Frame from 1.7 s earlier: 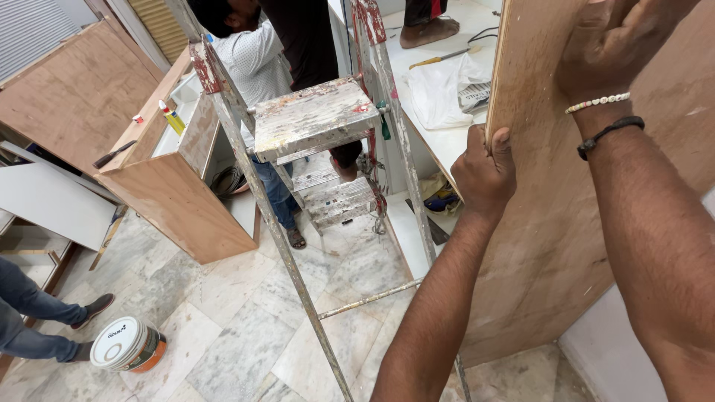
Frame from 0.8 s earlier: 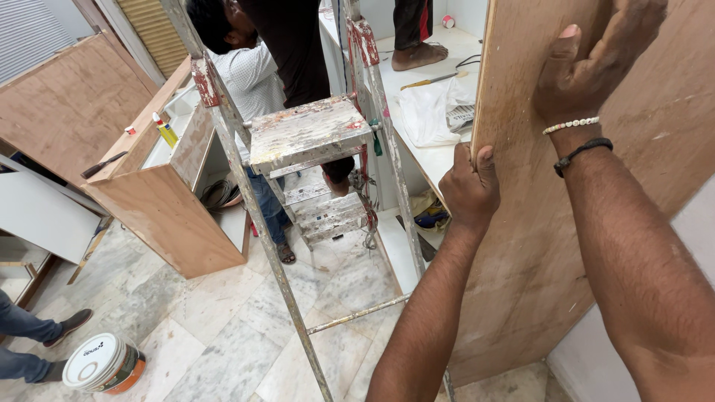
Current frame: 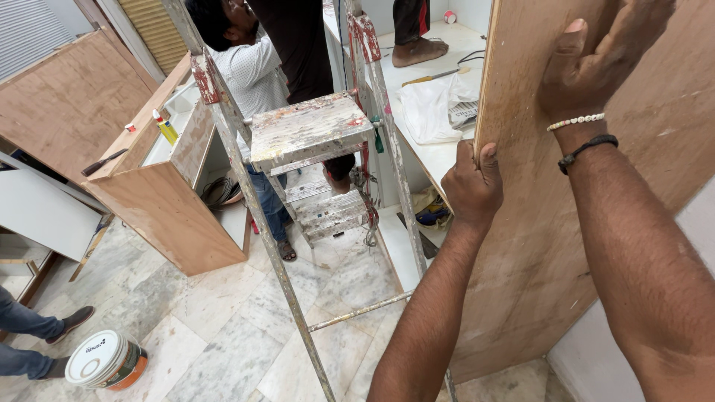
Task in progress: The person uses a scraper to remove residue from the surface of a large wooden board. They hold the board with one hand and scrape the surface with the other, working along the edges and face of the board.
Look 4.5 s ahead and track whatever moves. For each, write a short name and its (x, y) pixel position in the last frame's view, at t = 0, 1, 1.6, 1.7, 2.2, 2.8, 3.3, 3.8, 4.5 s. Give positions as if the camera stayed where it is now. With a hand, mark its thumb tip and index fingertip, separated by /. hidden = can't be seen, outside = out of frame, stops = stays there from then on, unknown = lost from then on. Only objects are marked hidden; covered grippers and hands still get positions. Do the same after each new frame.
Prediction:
right hand: (575, 33)/outside (569, 24)/outside (566, 28)/outside (567, 26)/outside (568, 25)/outside (563, 42)/outside (564, 42)/outside (557, 44)/outside (546, 51)/(601, 9)

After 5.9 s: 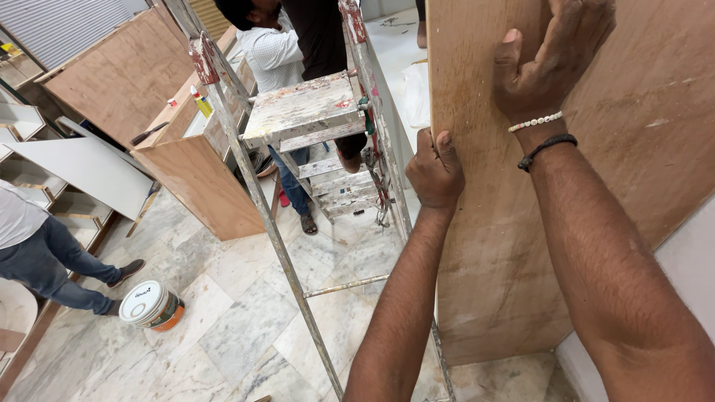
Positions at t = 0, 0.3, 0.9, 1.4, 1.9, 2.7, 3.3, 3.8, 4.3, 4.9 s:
right hand: (516, 37)/outside (516, 35)/outside (517, 33)/outside (517, 35)/outside (518, 31)/outside (517, 37)/outside (517, 33)/outside (512, 27)/outside (514, 27)/outside (511, 18)/outside

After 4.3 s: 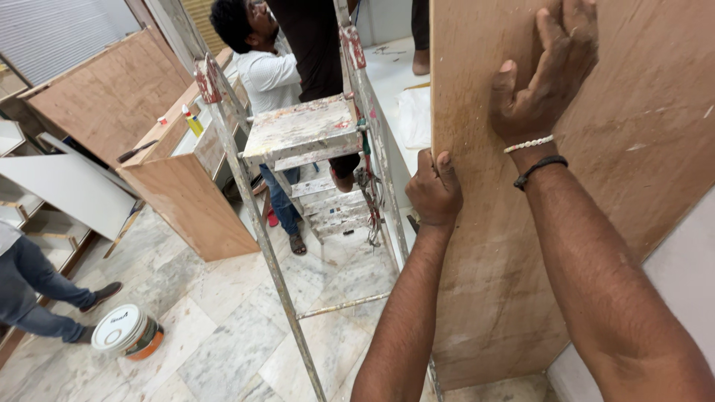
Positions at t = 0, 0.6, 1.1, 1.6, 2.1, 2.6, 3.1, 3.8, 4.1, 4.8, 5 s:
left hand: (445, 152)/(440, 157) (444, 150)/(440, 154) (448, 151)/(443, 159) (454, 149)/(448, 156) (468, 153)/(451, 150) (417, 302)/(390, 289) (281, 401)/outside (182, 284)/(187, 285) (182, 265)/(188, 266) (160, 187)/(150, 185) (166, 183)/(156, 181)
right hand: (509, 60)/(544, 14) (507, 53)/(538, 9) (512, 55)/(541, 10) (521, 56)/(552, 8) (413, 138)/(429, 100) unknown

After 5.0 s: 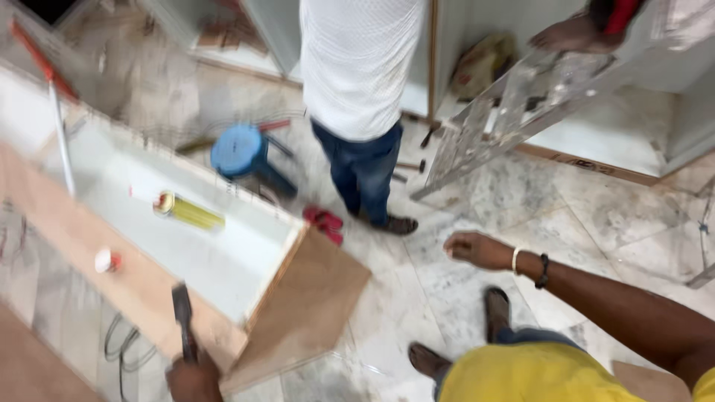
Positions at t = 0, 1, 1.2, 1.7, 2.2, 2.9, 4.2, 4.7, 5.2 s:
metal scraper with black and red handle: (184, 324) outside outside outside outside outside hidden outside outside
left hand: (210, 341)/(188, 357) (638, 396)/(649, 366) outside outside outside outside outside outside outside
right hand: (448, 254)/(447, 252) (611, 357)/(604, 345) (707, 383)/(695, 370) outside outside outside outside outside outside

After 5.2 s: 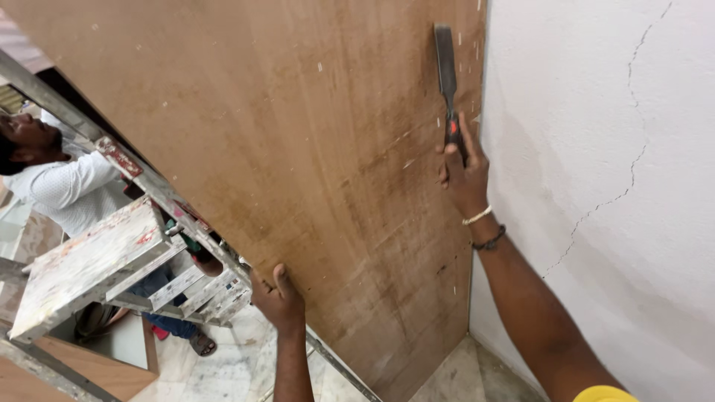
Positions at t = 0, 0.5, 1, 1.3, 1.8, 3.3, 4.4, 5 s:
metal scraper with black and red handle: (450, 100) (476, 70) (481, 53) (471, 59) (468, 15) (484, 24) outside outside
left hand: (278, 265)/(273, 262) (275, 269)/(270, 273) (269, 275)/(269, 286) (269, 273)/(265, 281) stops
right hand: (447, 149)/(460, 119) (472, 119)/(485, 91) (480, 104)/(489, 75) (472, 102)/(482, 70) (476, 71)/(482, 39) (492, 76)/(493, 41) (475, 32)/outside (492, 28)/outside

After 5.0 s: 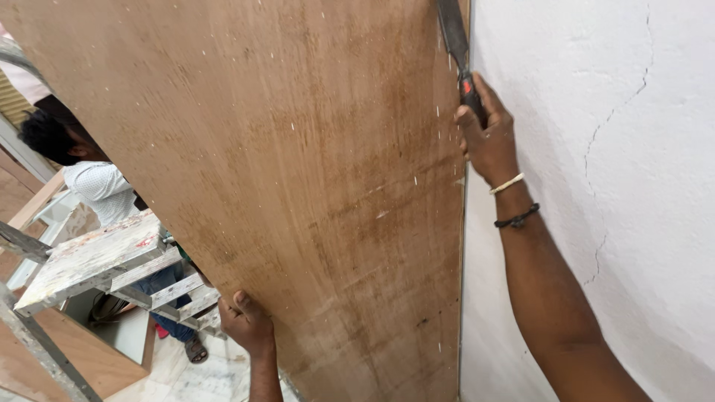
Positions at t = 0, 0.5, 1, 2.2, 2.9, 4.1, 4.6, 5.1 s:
metal scraper with black and red handle: (461, 61) (456, 43) outside hidden outside outside (334, 213) (290, 307)
left hand: (241, 291)/(245, 296) (241, 290)/(246, 297) (243, 292)/(248, 300) (246, 296)/(248, 287) (243, 296)/(245, 286) (245, 289)/(249, 281) (254, 289)/(258, 287) (253, 305)/(249, 298)
right hand: (457, 108)/(476, 75) (448, 80)/(470, 47) (459, 30)/outside outside outside outside (349, 259)/(350, 218) (296, 351)/(304, 316)

